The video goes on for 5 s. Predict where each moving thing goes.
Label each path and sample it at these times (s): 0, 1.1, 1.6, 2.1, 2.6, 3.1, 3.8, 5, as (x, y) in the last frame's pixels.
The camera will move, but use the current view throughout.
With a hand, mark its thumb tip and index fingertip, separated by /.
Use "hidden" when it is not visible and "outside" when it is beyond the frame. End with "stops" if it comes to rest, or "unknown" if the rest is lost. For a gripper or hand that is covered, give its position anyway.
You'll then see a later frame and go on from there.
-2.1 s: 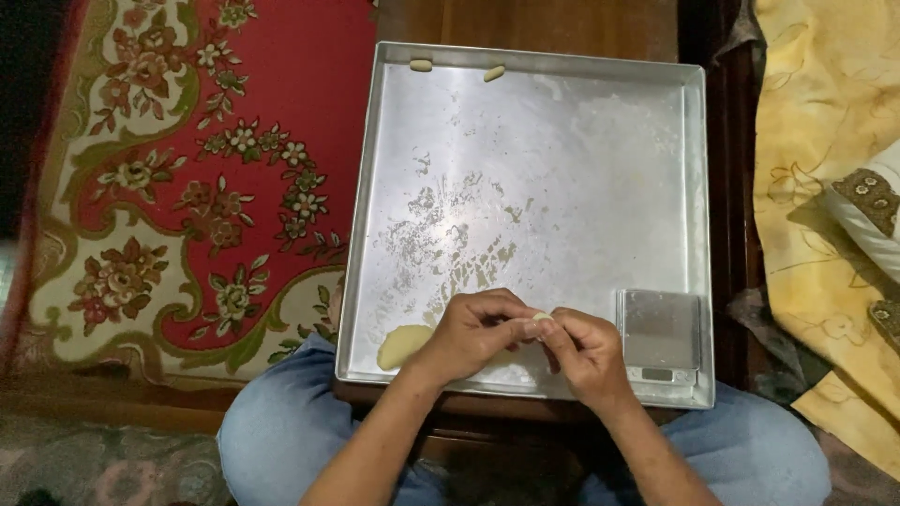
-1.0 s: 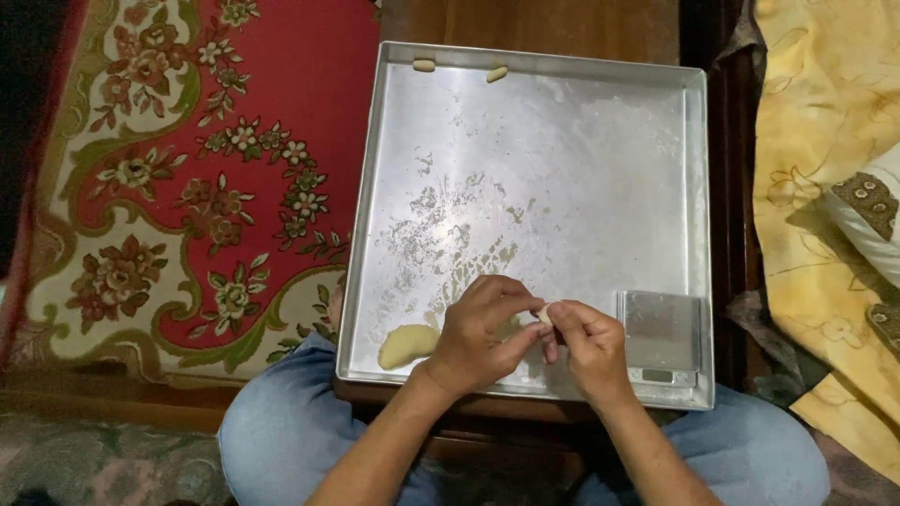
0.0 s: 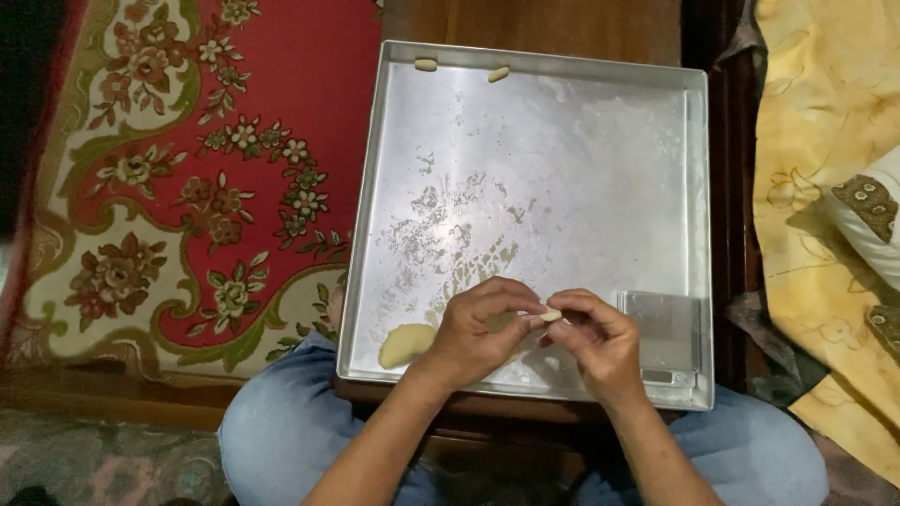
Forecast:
right hand: (544, 326)/(548, 306) (563, 308)/(555, 312) (542, 332)/(544, 308) (540, 333)/(539, 310) (548, 331)/(552, 307) (550, 324)/(547, 314) (561, 309)/(549, 304) (544, 324)/(541, 309)

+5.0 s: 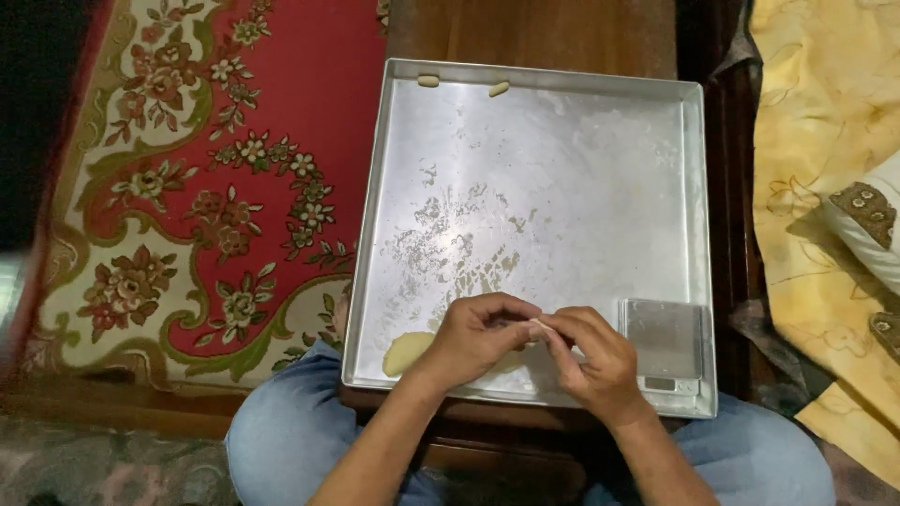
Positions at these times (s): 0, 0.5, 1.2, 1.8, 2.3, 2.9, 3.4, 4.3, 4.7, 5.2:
left hand: (539, 330)/(541, 318) (528, 315)/(541, 311) (538, 335)/(546, 315) (523, 306)/(532, 298) (554, 330)/(558, 309) (543, 331)/(545, 309) (530, 322)/(543, 302) (545, 330)/(542, 319) (536, 326)/(542, 330) (543, 335)/(552, 314)
right hand: (544, 331)/(540, 316) (546, 333)/(549, 313) (548, 330)/(548, 321) (562, 322)/(548, 308) (543, 327)/(556, 318) (550, 326)/(548, 322) (556, 332)/(547, 318) (564, 320)/(562, 293) (547, 334)/(537, 319) (550, 339)/(542, 326)

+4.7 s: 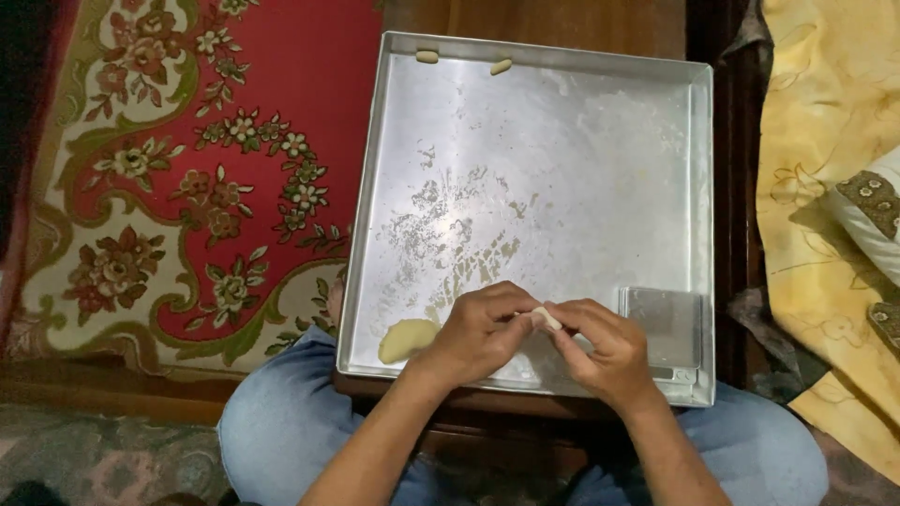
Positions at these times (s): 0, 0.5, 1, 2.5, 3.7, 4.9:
left hand: (539, 315)/(545, 319) (546, 324)/(556, 304) (544, 325)/(552, 313) (560, 329)/(552, 309) (545, 323)/(550, 317) (544, 322)/(548, 312)
right hand: (549, 324)/(539, 308) (552, 329)/(543, 315) (557, 322)/(545, 329) (555, 309)/(558, 298) (554, 326)/(552, 316) (543, 328)/(541, 308)

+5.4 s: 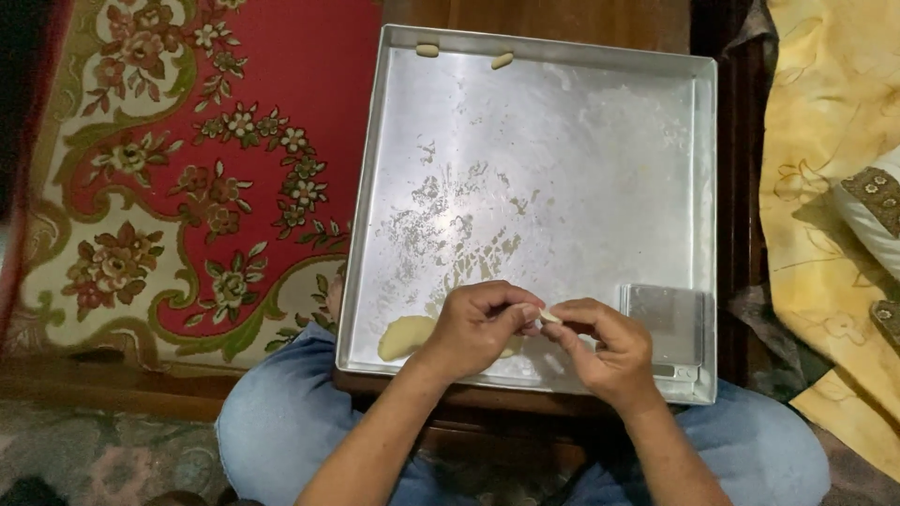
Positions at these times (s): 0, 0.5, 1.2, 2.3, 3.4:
small piece of pale yellow dough: (548, 316) (545, 302) (548, 317) (546, 315) (536, 302)
left hand: (535, 311)/(544, 306) (527, 296)/(537, 286) (548, 327)/(558, 304) (542, 313)/(550, 306) (535, 310)/(542, 292)
right hand: (550, 325)/(554, 312) (560, 316)/(553, 302) (541, 322)/(551, 325) (551, 316)/(553, 307) (545, 324)/(561, 292)

